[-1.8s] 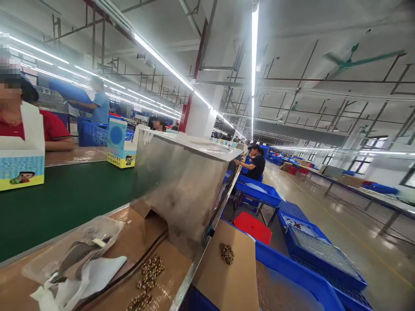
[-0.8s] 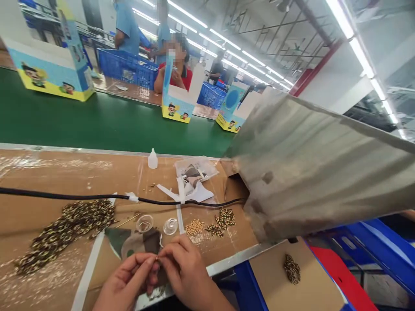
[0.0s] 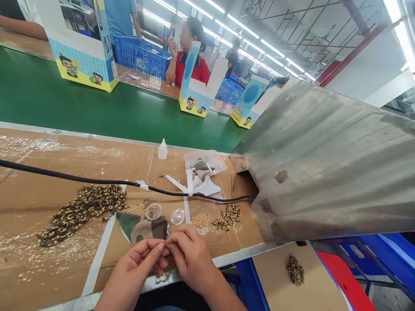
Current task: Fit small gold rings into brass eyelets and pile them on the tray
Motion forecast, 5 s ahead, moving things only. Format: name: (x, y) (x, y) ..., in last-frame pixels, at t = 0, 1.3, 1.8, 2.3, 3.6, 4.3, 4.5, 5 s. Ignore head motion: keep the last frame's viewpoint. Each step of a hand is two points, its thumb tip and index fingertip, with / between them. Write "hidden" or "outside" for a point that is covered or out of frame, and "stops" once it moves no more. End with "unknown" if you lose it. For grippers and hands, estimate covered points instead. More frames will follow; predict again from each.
small gold ring: (165, 244) (163, 246) (161, 245) (163, 246) (176, 234) (183, 218) (183, 215) (179, 215)
brass eyelet: hidden hidden hidden hidden (97, 222) (118, 230) (147, 241) (151, 244)
left hand: (165, 246)/(166, 250) (163, 247)/(164, 250) (162, 249)/(164, 250) (162, 247)/(165, 250) (92, 228)/(95, 225) (123, 235)/(121, 231) (146, 241)/(151, 235) (147, 244)/(153, 238)
right hand: (172, 247)/(168, 246) (169, 249)/(165, 250) (170, 249)/(164, 251) (171, 251)/(165, 252) (184, 235)/(178, 238) (188, 217)/(186, 219) (187, 214)/(185, 217) (185, 213)/(186, 217)

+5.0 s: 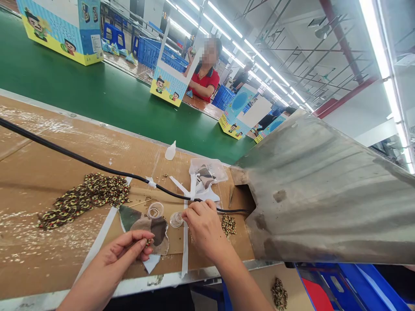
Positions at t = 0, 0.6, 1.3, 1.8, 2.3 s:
small gold ring: (180, 217) (180, 217) (179, 229) (160, 248) (160, 248)
brass eyelet: (148, 242) (149, 242) (159, 244) (158, 249) (159, 250)
left hand: (148, 241)/(150, 237) (147, 244)/(149, 238) (160, 245)/(155, 240) (161, 252)/(157, 247) (161, 252)/(156, 248)
right hand: (186, 216)/(186, 220) (185, 218)/(185, 220) (183, 230)/(182, 232) (165, 249)/(164, 250) (165, 250)/(163, 251)

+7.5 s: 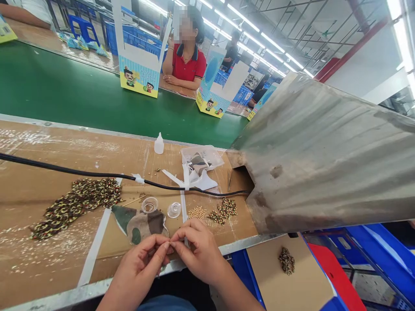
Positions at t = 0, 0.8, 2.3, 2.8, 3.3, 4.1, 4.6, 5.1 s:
small gold ring: (169, 243) (166, 239) (179, 215) (176, 208) (174, 208) (164, 232) (166, 232) (159, 238)
brass eyelet: hidden hidden hidden hidden (97, 223) (148, 239) (153, 237) (155, 240)
right hand: (174, 246)/(172, 245) (172, 241)/(170, 242) (184, 215)/(183, 217) (180, 206)/(181, 210) (178, 207)/(181, 212) (169, 232)/(167, 233) (171, 232)/(170, 234) (163, 239)/(162, 240)

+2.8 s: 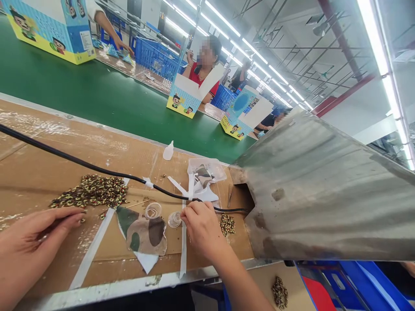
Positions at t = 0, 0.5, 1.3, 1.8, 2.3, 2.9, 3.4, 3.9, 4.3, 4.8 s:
small gold ring: (180, 217) (178, 217) (167, 240) (169, 240) (161, 246) (158, 249) (158, 250) (156, 251) (159, 251) (159, 256)
brass eyelet: hidden (103, 221) (151, 245) (155, 244) (157, 247) (157, 251) (156, 252) (156, 252) (157, 253) (158, 257)
right hand: (184, 215)/(184, 219) (182, 216)/(185, 221) (172, 240)/(170, 242) (174, 241)/(173, 243) (166, 248)/(164, 249) (164, 251)/(162, 252) (164, 253)/(161, 255) (169, 261)/(156, 255) (166, 256)/(162, 254) (167, 257)/(162, 259)

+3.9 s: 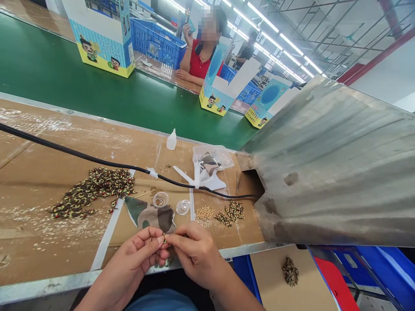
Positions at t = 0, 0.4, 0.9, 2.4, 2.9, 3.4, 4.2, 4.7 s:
brass eyelet: (164, 238) (166, 239) (167, 243) (176, 240) (222, 216) hidden hidden hidden
left hand: (166, 240)/(162, 241) (166, 238)/(163, 239) (170, 241)/(164, 242) (166, 252)/(163, 238) unknown
right hand: (177, 246)/(165, 241) (175, 241)/(171, 240) (175, 242)/(171, 244) (183, 243)/(183, 240) (225, 220)/(222, 219) (205, 220)/(202, 220) (203, 221)/(202, 222) (201, 224)/(199, 225)

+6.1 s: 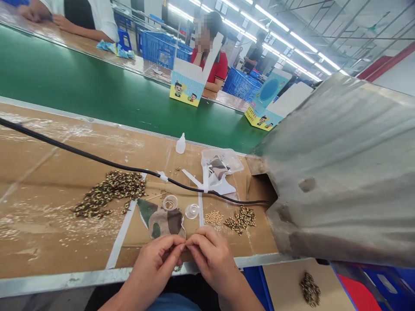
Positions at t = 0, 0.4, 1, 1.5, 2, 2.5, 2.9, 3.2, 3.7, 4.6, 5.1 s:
small gold ring: (185, 244) (185, 244) (195, 226) (198, 210) (195, 208) (196, 209) (185, 229) (175, 237) stops
brass eyelet: hidden hidden hidden hidden (122, 213) (137, 218) (170, 235) (172, 239) stops
left hand: (184, 247)/(187, 252) (184, 246)/(188, 252) (119, 209)/(121, 205) (124, 208)/(126, 206) (117, 215)/(121, 210) (139, 225)/(135, 217) (171, 237)/(167, 229) (172, 239)/(168, 236) (175, 240)/(171, 237) (173, 241)/(169, 239) (176, 240)/(171, 239)
right hand: (191, 249)/(188, 247) (192, 247)/(188, 249) (197, 226)/(196, 228) (202, 211)/(201, 213) (198, 208)/(200, 213) (200, 210)/(199, 212) (190, 232)/(188, 232) (181, 238)/(179, 239) stops

